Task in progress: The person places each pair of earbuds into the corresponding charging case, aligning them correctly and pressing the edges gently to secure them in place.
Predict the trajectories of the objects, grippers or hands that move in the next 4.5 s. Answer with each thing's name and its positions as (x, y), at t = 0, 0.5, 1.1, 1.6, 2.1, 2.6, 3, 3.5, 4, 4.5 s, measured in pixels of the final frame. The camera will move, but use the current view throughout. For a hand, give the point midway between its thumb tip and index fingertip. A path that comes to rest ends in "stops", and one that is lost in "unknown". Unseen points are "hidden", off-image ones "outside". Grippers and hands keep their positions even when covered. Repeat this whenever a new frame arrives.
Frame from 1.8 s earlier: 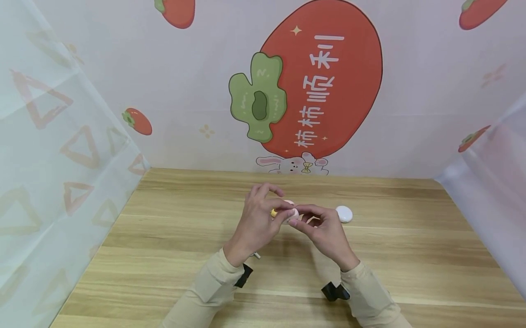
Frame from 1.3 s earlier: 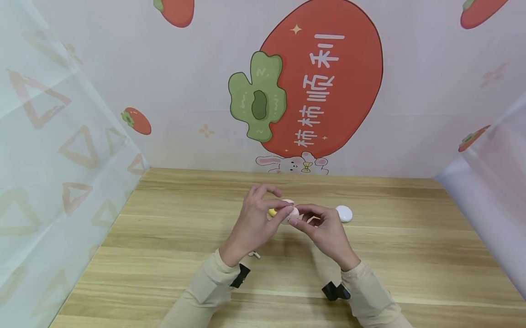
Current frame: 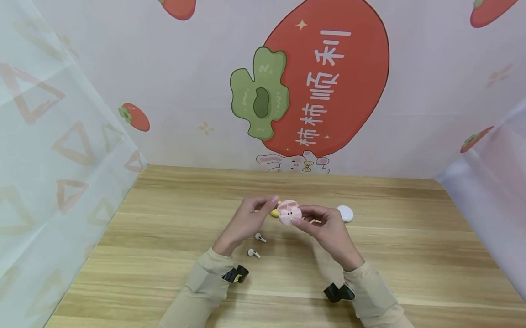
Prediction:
pink round charging case: (288, 213) (287, 216) (288, 216) (290, 216) (295, 212) (304, 210) stops
right hand: (295, 218) (292, 220) (292, 220) (293, 218) (298, 215) (308, 212) (309, 211) (309, 213) stops

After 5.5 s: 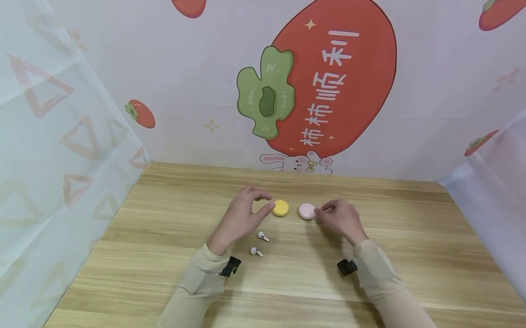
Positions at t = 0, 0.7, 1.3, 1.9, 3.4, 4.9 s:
white round charging case: (350, 214) (350, 214) (347, 214) (347, 214) (333, 196) (309, 207)
left hand: (272, 204) (262, 197) (251, 197) (246, 197) (262, 197) (293, 205)
right hand: (319, 213) (349, 205) (354, 213) (349, 217) (335, 199) (307, 209)

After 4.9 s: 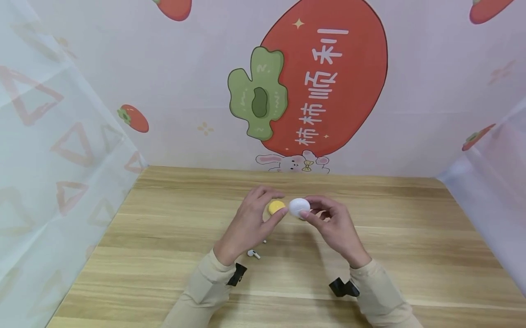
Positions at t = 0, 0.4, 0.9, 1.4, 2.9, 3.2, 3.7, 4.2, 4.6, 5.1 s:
white round charging case: (299, 208) (293, 212) (291, 213) (290, 213) (292, 207) (296, 206) (302, 201) (307, 198) (305, 199) (302, 198)
white earbud with dark tip: (253, 253) (253, 253) (253, 253) (253, 253) (253, 253) (253, 253) (253, 253) (253, 253) (255, 254) (255, 229)
left hand: (287, 206) (291, 213) (289, 214) (287, 213) (273, 209) (265, 214) (252, 237) (253, 255) (254, 257) (255, 233)
right hand: (302, 209) (296, 214) (294, 216) (294, 216) (298, 213) (302, 211) (309, 205) stops

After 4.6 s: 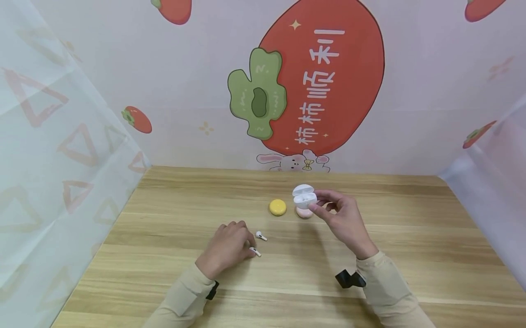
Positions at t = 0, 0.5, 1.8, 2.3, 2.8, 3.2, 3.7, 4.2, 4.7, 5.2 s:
white round charging case: (304, 197) (301, 196) (294, 200) (291, 201) (290, 203) (289, 203) stops
white earbud with dark tip: (256, 251) (255, 226) (266, 196) (271, 196) (277, 201) (279, 203) (281, 204) (282, 205) stops
left hand: (255, 254) (256, 231) (268, 197) (275, 199) (279, 204) (281, 206) (282, 207) (283, 208) (280, 208) (272, 195)
right hand: (311, 201) (308, 201) (301, 205) (297, 207) (295, 208) stops

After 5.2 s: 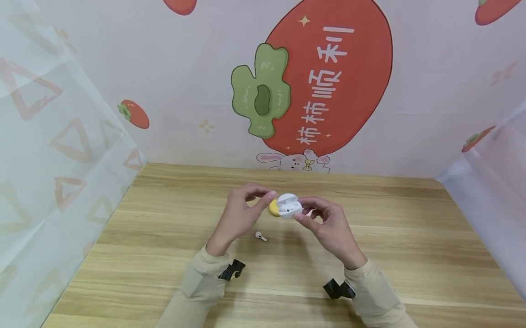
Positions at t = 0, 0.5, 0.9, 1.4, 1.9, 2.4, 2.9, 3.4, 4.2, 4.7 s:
white round charging case: (288, 206) (287, 208) (297, 201) (301, 199) (303, 199) (302, 200) (303, 200) (302, 200) (297, 202) (290, 207)
white earbud with dark tip: (285, 210) (283, 211) (292, 206) (297, 203) (299, 203) (298, 203) (298, 204) (298, 203) (292, 206) (286, 211)
white earbud with dark tip: (261, 236) (261, 236) (261, 236) (261, 236) (266, 239) (268, 237) (268, 238) (274, 220) (273, 195) (270, 197)
left hand: (276, 196) (276, 198) (266, 213) (262, 237) (261, 240) (263, 239) (263, 240) (270, 222) (271, 198) (272, 199)
right hand: (295, 211) (294, 213) (303, 207) (309, 204) (310, 204) (310, 204) (310, 204) (309, 205) (303, 208) (296, 211)

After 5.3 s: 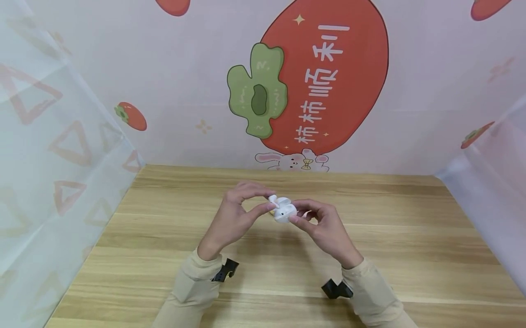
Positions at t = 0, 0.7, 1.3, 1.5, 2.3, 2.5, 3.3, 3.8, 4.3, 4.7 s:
white earbud with dark tip: (274, 200) (279, 205) (282, 210) (282, 209) (285, 210) stops
left hand: (275, 203) (281, 208) (284, 211) (284, 210) (284, 211) (285, 213) (285, 213) (284, 213) (276, 201) (279, 205)

